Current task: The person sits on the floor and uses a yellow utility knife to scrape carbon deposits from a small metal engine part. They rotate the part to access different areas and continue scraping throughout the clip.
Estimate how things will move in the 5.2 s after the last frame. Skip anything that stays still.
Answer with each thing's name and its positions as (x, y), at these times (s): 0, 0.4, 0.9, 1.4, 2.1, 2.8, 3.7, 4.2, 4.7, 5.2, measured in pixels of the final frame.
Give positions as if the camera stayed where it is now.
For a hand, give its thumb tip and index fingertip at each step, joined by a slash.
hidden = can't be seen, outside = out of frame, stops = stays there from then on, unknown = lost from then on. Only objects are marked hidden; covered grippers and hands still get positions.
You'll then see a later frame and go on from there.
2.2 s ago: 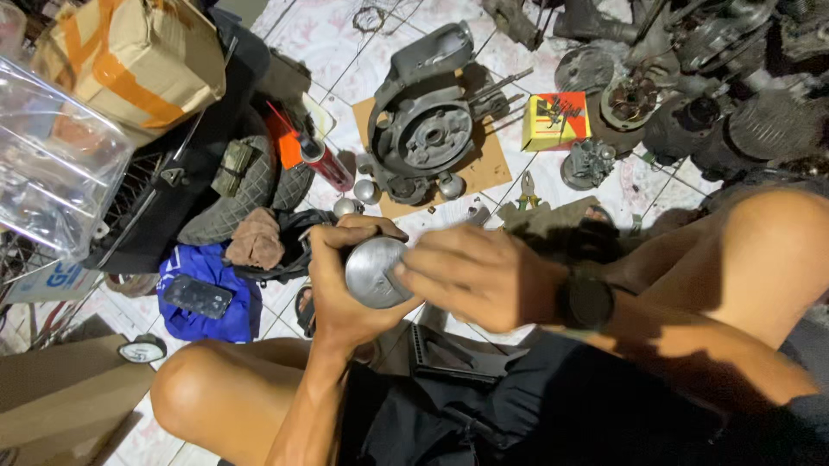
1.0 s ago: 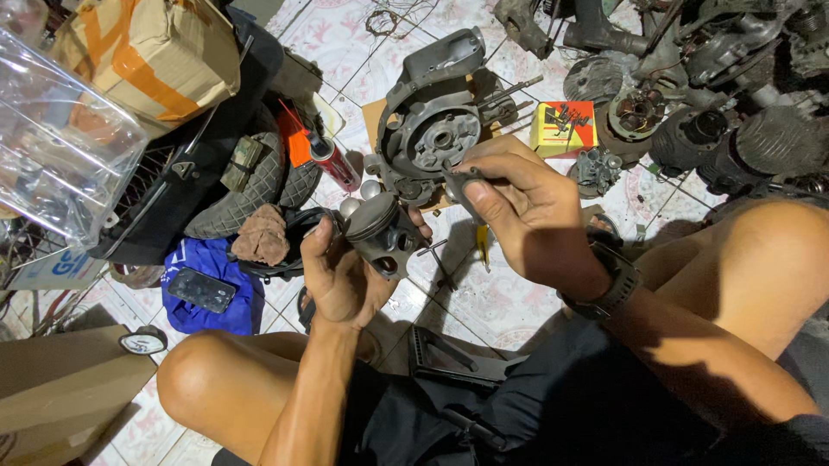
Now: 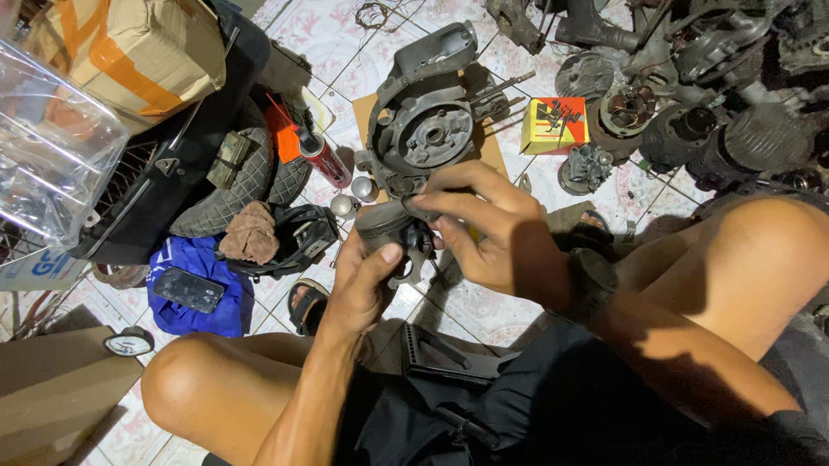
small metal piston: (392, 237) (379, 226) (381, 237) (349, 195) (373, 199) (389, 197) (377, 228) (364, 226) (350, 220) (345, 220)
yellow utility knife: (474, 236) (474, 236) (474, 236) (474, 236) (487, 154) (482, 174) (517, 171) (502, 169) (488, 164) (486, 167)
folded gray sandpaper: (420, 207) (393, 207) (445, 139) (490, 191) (471, 187) stops
left hand: (395, 248)/(401, 212) (395, 232)/(387, 206) (374, 250)/(399, 208) (366, 206)/(334, 167) (389, 218)/(365, 179) (406, 222)/(379, 169) (372, 217)/(385, 201) (357, 214)/(369, 200) (342, 210)/(353, 196) (337, 208)/(345, 194)
right hand: (438, 214)/(414, 204) (422, 226)/(396, 217) (469, 137)/(458, 130) (486, 187)/(483, 185) (479, 188)/(501, 190) (478, 218)/(494, 206) (449, 202)/(450, 186) (424, 195)/(424, 186) (415, 192)/(409, 185) (410, 200)/(408, 189)

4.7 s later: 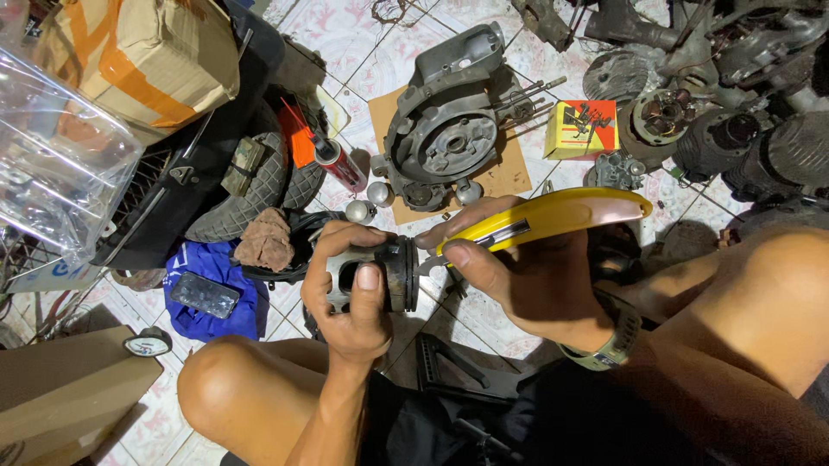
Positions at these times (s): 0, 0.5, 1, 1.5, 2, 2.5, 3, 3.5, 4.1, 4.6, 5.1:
small metal piston: (376, 274) (370, 273) (369, 276) (386, 254) (387, 263) (400, 263) (392, 269) (386, 272) (386, 276) stops
yellow utility knife: (539, 220) (539, 228) (542, 232) (582, 242) (525, 296) (525, 293) (517, 312) (505, 322) (505, 330) (505, 339) (504, 344)
left hand: (368, 267)/(379, 243) (362, 265)/(370, 240) (359, 263)/(373, 241) (391, 241)/(386, 200) (393, 234)/(409, 217) (403, 237)/(412, 223) (392, 242)/(406, 231) (388, 246)/(399, 234) (385, 250)/(398, 238) stops
right hand: (451, 246)/(443, 235) (445, 256)/(441, 239) (447, 251)/(445, 238) (513, 232)/(529, 212) (485, 266)/(496, 254) (480, 272)/(483, 268) (462, 291)/(462, 281) (453, 295)/(447, 280) (446, 307)/(442, 298) stops

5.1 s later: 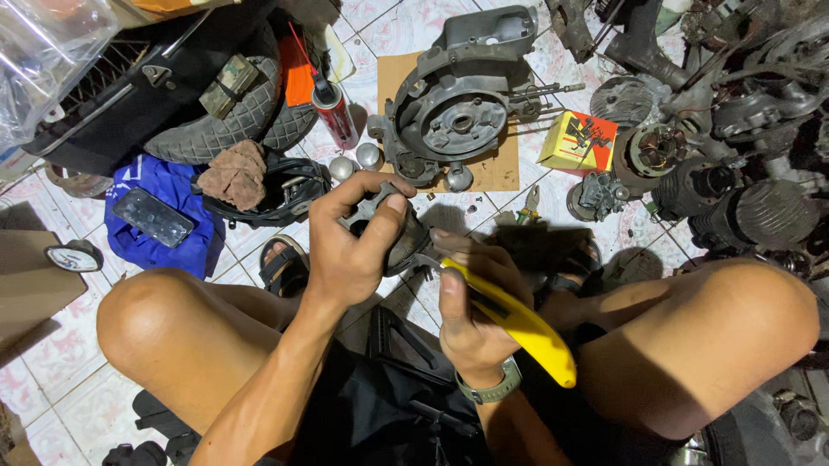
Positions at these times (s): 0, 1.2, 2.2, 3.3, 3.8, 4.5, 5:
small metal piston: (387, 229) (387, 233) (384, 238) (383, 242) stops
yellow utility knife: (510, 316) (513, 316) (519, 314) (516, 319) (517, 316) (511, 328) (510, 333)
right hand: (450, 270)/(445, 262) (454, 274)/(472, 263) (461, 272)/(469, 265) (460, 278)/(463, 273) (459, 275)/(462, 274) (448, 286)/(453, 278) (446, 289)/(456, 280)

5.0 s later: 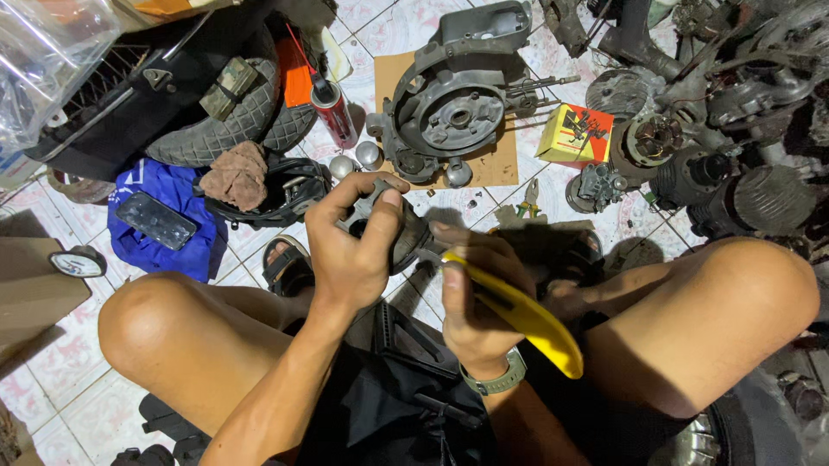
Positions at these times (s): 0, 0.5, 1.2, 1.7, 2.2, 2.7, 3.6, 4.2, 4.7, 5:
yellow utility knife: (516, 308) (517, 310) (513, 310) (511, 310) (512, 313) (512, 313) (534, 297) (528, 303) (532, 299) (533, 296)
right hand: (452, 267)/(461, 260) (451, 266)/(463, 258) (450, 266)/(457, 261) (447, 263)/(455, 258) (446, 267)/(453, 262) (447, 264)/(453, 262) (464, 253)/(467, 250) (471, 262)/(469, 260) (472, 259)/(478, 251) (478, 262)/(485, 255)

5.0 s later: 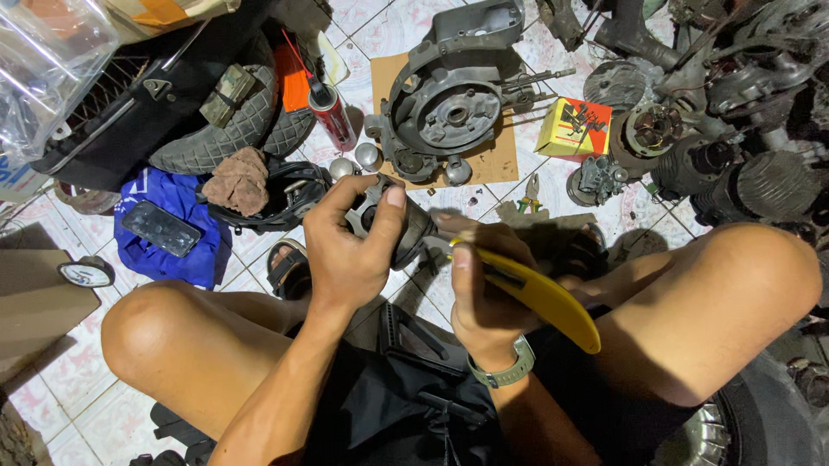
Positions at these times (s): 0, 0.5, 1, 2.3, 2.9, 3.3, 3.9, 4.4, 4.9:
yellow utility knife: (528, 286) (526, 289) (525, 292) (513, 300) (532, 287) (527, 285) (526, 284) (517, 295) (521, 293)
right hand: (472, 254)/(480, 247) (468, 254)/(475, 250) (462, 253)/(466, 250) (448, 258)/(451, 251) (467, 244)/(468, 240) (466, 245)/(464, 239) (465, 246)/(461, 246) (458, 259)/(455, 256) (457, 257)/(457, 249)

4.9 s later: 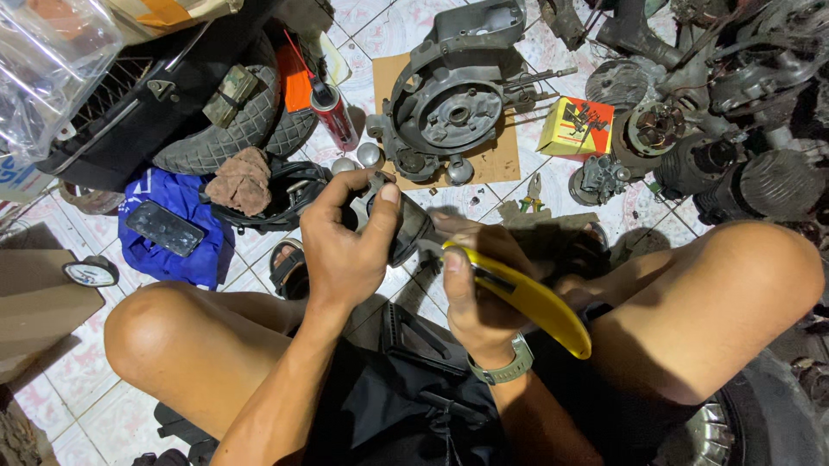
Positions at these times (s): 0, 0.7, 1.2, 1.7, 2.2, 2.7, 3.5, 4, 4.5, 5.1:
left hand: (386, 189)/(384, 180) (386, 187)/(383, 181) (388, 187)/(383, 187) (387, 188)/(383, 189) (406, 198)/(388, 190) (397, 192)/(382, 190) (395, 191)/(386, 186) (393, 191)/(384, 187) (395, 190)/(385, 188) (394, 200)/(391, 182)
right hand: (457, 254)/(457, 246) (441, 254)/(449, 246) (459, 250)/(463, 245) (449, 248)/(454, 243) (461, 235)/(464, 232) (458, 235)/(455, 239) (457, 243)/(460, 240) (456, 245)/(461, 240) (454, 241)/(457, 238) (467, 244)/(461, 244)

